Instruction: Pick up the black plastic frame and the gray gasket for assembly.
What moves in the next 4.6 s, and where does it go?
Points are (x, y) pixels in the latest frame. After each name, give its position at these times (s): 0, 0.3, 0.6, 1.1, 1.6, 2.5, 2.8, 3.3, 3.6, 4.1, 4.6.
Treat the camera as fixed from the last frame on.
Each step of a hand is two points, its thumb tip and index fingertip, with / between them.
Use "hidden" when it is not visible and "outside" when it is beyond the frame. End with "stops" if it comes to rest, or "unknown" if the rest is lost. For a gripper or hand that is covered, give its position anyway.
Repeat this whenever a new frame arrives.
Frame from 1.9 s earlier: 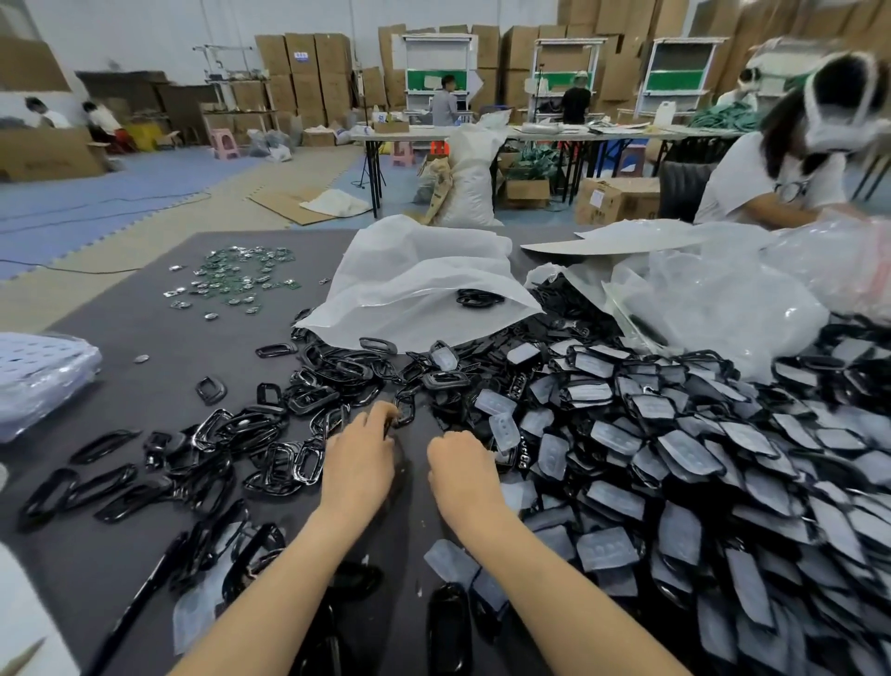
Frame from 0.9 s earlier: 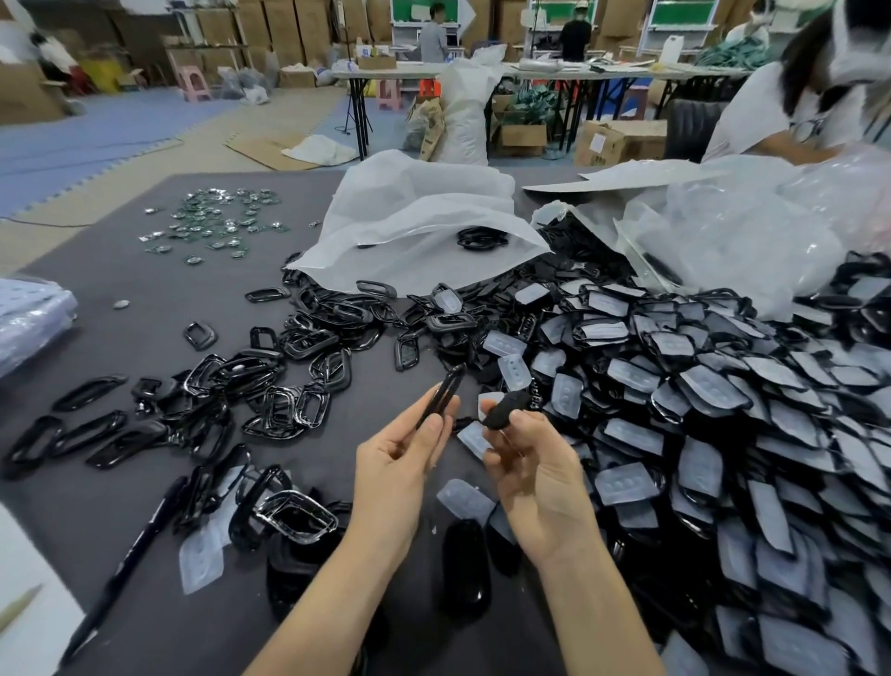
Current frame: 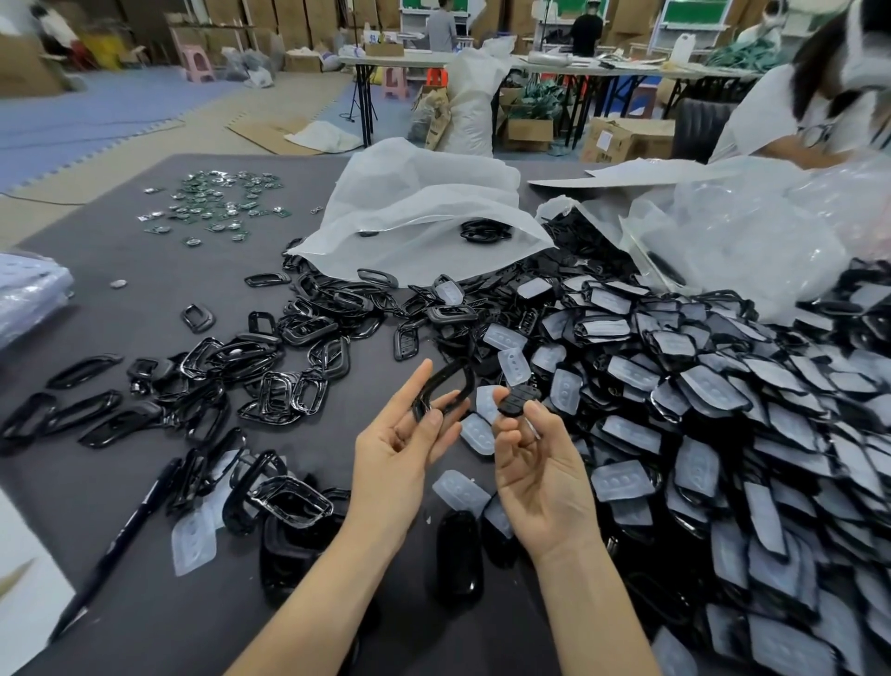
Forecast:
black plastic frame: (444, 389) (446, 393) (451, 398) (468, 408) (475, 422) (459, 437) (438, 429) (440, 427) (439, 425) (446, 427) (452, 424)
small black button insert: (518, 400) (513, 399) (507, 404) (481, 418) (477, 423) (459, 437) (438, 429) (440, 427) (439, 425) (446, 427) (452, 424)
translucent gray gasket: (514, 365) (514, 365) (514, 365) (514, 365) (514, 365) (514, 365) (514, 365) (507, 352) (503, 342) (506, 391) (499, 409)
left hand: (437, 412)/(431, 362) (440, 415)/(435, 367) (448, 424)/(445, 371) (458, 432)/(463, 385) (464, 435)/(474, 400) (455, 436)/(468, 429) (435, 422)/(435, 427) (437, 417)/(444, 423) (437, 416)/(444, 419) (443, 419)/(450, 416) (447, 420)/(460, 408)
right hand: (521, 404)/(511, 398) (520, 401)/(515, 384) (508, 402)/(503, 395) (499, 409)/(503, 409) (499, 409)/(503, 409) (488, 417)/(482, 413) (531, 373)/(519, 369) (502, 359)/(516, 366) (518, 317)/(514, 327) (507, 402)/(509, 384) (501, 411)/(498, 405)

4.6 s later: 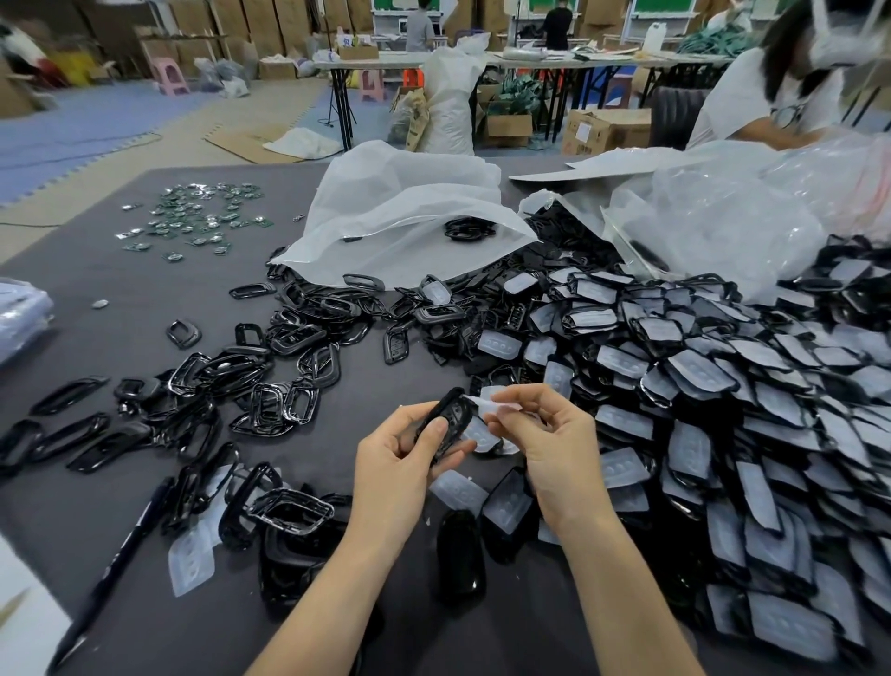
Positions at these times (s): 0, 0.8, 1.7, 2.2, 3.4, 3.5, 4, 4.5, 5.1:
black plastic frame: (445, 424) (440, 423) (454, 428) (469, 435) (468, 432) (468, 432) (471, 434) (469, 446) (463, 442)
translucent gray gasket: (491, 406) (467, 451) (470, 433) (472, 431) (470, 432) (469, 432) (473, 435) (469, 446) (464, 443)
left hand: (441, 421)/(453, 407) (440, 420)/(452, 402) (460, 429)/(474, 408) (455, 422)/(476, 407) (455, 431)/(466, 417) (453, 429)/(466, 417) (457, 428)/(467, 421) (454, 431)/(460, 440) (451, 425)/(460, 433)
right hand: (493, 408)/(490, 402) (475, 436)/(471, 425) (471, 411)/(480, 415) (478, 416)/(489, 394) (479, 415)/(475, 405) (479, 416)/(475, 405) (480, 414)/(474, 409) (471, 425)/(465, 424) (473, 419)/(462, 417)

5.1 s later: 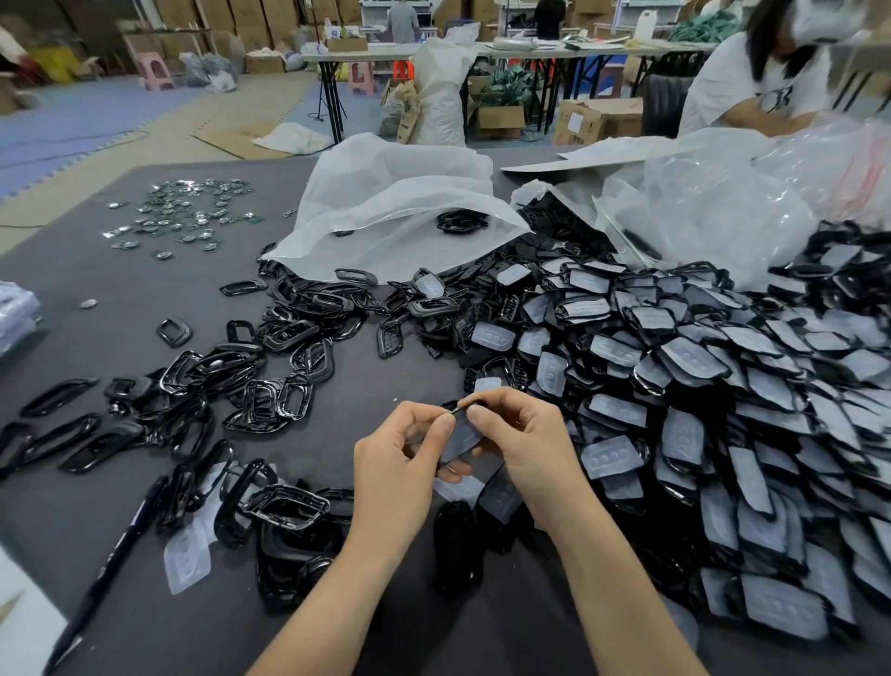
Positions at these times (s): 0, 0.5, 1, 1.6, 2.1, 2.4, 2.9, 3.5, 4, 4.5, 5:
black plastic frame: (458, 433) (482, 420) (473, 418) (460, 412) (464, 403) (465, 402) (470, 407) (477, 406) (461, 428) (461, 428) (469, 434)
translucent gray gasket: (458, 435) (475, 412) hidden hidden hidden hidden (474, 402) (477, 403) (461, 426) (461, 427) (469, 434)
left hand: (446, 417)/(454, 425) (513, 466)/(514, 404) (470, 429)/(485, 391) (444, 410)/(457, 405) (440, 412)/(457, 396) (441, 414)/(453, 403) (446, 418)/(463, 407) (432, 429)/(460, 405) (444, 419)/(458, 415) (445, 420)/(458, 423) (452, 426)/(467, 423)
right hand: (468, 411)/(457, 409) (487, 392)/(489, 392) (494, 381)/(486, 398) (477, 399)/(471, 401) (489, 399)/(491, 386) (491, 395)/(500, 382) (487, 394)/(492, 374) (475, 411)/(480, 370) (463, 419)/(460, 401) (469, 409)/(473, 428) (460, 407)/(468, 421)

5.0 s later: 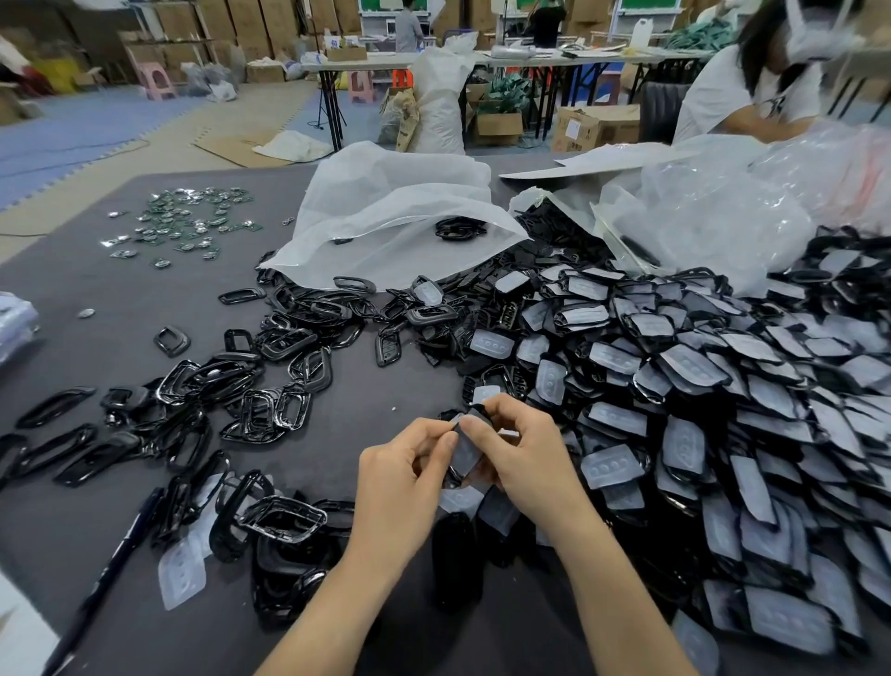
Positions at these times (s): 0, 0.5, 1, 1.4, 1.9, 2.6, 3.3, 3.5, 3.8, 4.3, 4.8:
black plastic frame: (468, 443) (471, 447) (466, 460) (462, 451) (439, 433) (432, 432) (457, 444) (454, 444) (461, 450) (459, 449) (539, 382)
translucent gray gasket: (468, 443) (471, 449) (467, 460) (464, 453) (439, 431) (432, 429) (457, 443) (454, 443) (461, 448) (459, 448) (538, 375)
left hand: (450, 435)/(466, 432) (454, 435)/(469, 437) (455, 435)/(464, 452) (449, 431)/(454, 455) (422, 415)/(432, 444) (414, 416)/(423, 445) (443, 423)/(448, 448) (441, 423)/(449, 445) (451, 428)/(451, 450) (447, 427)/(448, 451) (429, 415)/(455, 430)
right hand: (459, 417)/(467, 431) (468, 416)/(472, 438) (457, 417)/(459, 442) (462, 413)/(441, 408) (443, 419)/(423, 433) (440, 438)/(419, 408) (464, 416)/(456, 442) (464, 419)/(454, 441) (470, 424)/(470, 443) (466, 411)/(458, 444) (540, 351)/(538, 352)

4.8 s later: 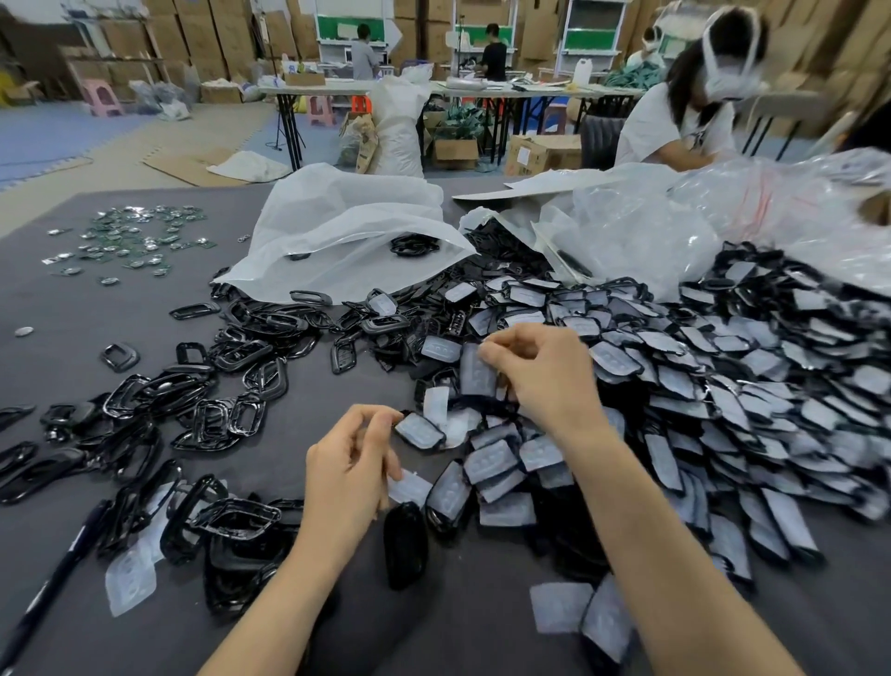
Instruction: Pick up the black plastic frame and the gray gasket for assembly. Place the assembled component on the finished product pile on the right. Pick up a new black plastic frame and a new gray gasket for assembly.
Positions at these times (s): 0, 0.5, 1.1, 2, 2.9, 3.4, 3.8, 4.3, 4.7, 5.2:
black plastic frame: (479, 376) (633, 347) hidden hidden hidden hidden hidden hidden hidden hidden
translucent gray gasket: (477, 371) (630, 346) hidden hidden hidden hidden hidden hidden hidden hidden
black plastic frame: hidden hidden hidden (342, 414) (444, 449) (433, 427) (432, 420) (432, 422) (434, 423) (444, 434)
small black button insert: hidden hidden hidden hidden (493, 402) (492, 406) (487, 398) (488, 399) (487, 406) (472, 445)
left hand: (379, 411)/(403, 423) (375, 425)/(398, 425) (280, 439)/(263, 409) (343, 395)/(339, 397) (421, 428)/(440, 433) (406, 426)/(412, 391) (419, 433)/(407, 384) (416, 431)/(403, 383) (415, 430)/(408, 384) (425, 436)/(427, 401)
right hand: (479, 349)/(477, 350) (636, 319)/(633, 327) (352, 499)/(368, 476) (482, 391)/(470, 387) (494, 385)/(490, 386) (497, 411)/(487, 391) (497, 407)/(490, 399) (497, 408)/(490, 403) (496, 412)/(488, 407) (477, 431)/(461, 427)

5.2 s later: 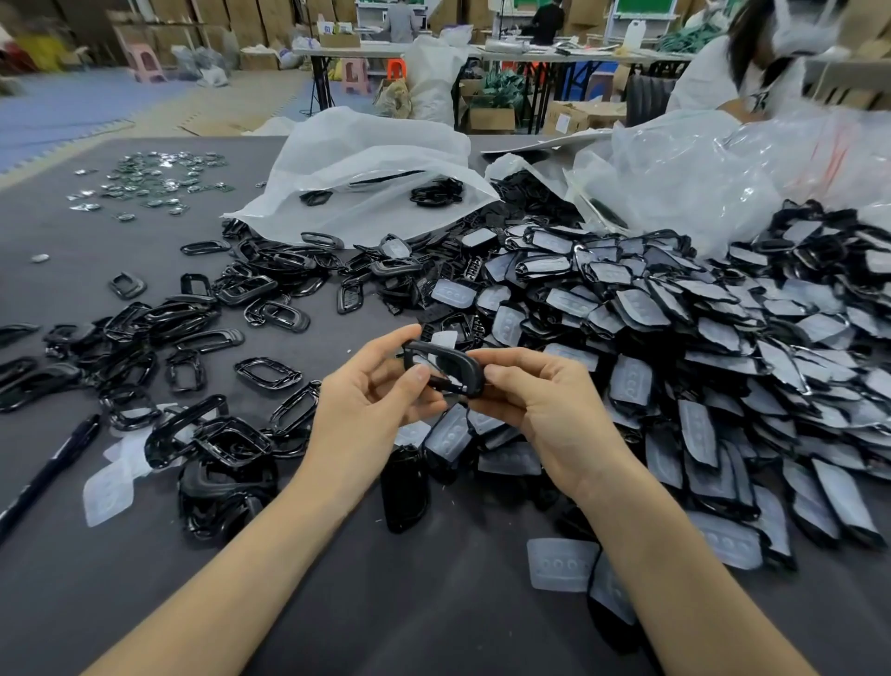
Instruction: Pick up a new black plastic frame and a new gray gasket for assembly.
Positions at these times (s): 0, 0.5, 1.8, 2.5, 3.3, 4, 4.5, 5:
black plastic frame: (443, 368) (439, 377) (453, 377) (439, 374) (441, 367) (340, 343) (368, 351) (417, 373)
small black button insert: (473, 382) (442, 376) (453, 378) (439, 374) (441, 367) (340, 343) (368, 351) (417, 373)
translucent gray gasket: (443, 340) (443, 340) (443, 340) (443, 340) (443, 340) (443, 340) (441, 353) (476, 343)
left hand: (422, 369)/(426, 330) (423, 367)/(429, 333) (442, 387)/(448, 373) (422, 360)/(429, 366) (415, 356)/(438, 359) (328, 337)/(318, 319) (361, 342)/(365, 323) (408, 366)/(421, 357)
right hand: (481, 370)/(461, 360) (463, 380)/(461, 362) (444, 391)/(457, 383) (443, 390)/(445, 368) (444, 385)/(458, 378) (470, 314)/(421, 298) (449, 340)/(430, 345) (485, 327)/(482, 330)

